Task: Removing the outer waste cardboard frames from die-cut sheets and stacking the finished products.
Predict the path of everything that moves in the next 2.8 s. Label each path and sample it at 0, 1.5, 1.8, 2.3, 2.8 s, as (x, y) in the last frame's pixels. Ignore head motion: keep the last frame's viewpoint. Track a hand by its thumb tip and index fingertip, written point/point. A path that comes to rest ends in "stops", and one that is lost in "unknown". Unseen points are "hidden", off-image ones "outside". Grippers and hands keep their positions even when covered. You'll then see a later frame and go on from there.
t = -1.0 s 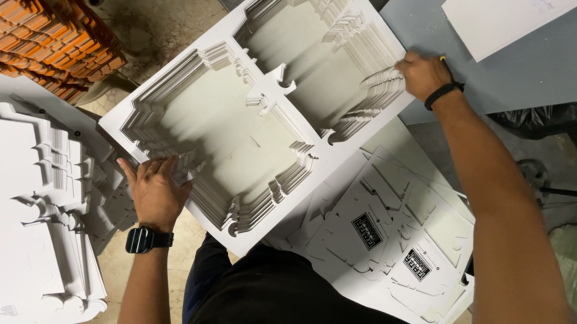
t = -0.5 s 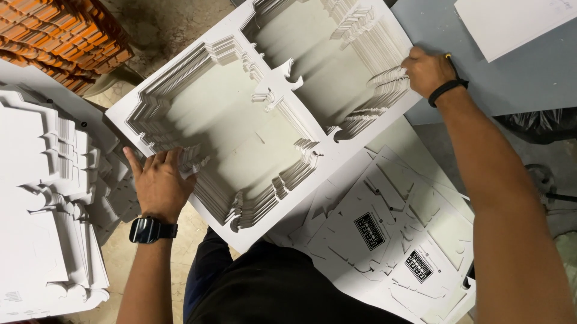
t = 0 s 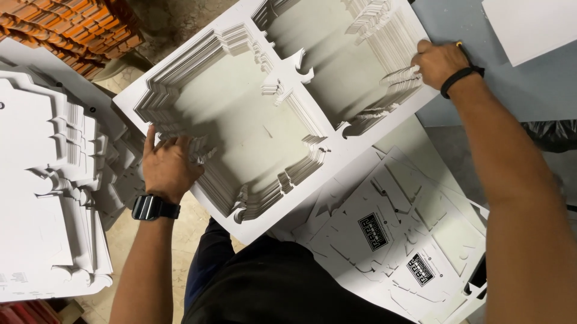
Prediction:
stack of white cardboard waste frames: (285, 78) (271, 82) (282, 82) (285, 82) (292, 114)
left hand: (201, 167)/(192, 145) (296, 194)/(283, 152) (330, 182)/(316, 140) (330, 184)/(315, 144) (257, 300)/(262, 274)
right hand: (431, 66)/(415, 67) (350, 165)/(335, 121) (353, 155)/(336, 124) (351, 159)/(332, 124) (353, 252)/(364, 242)

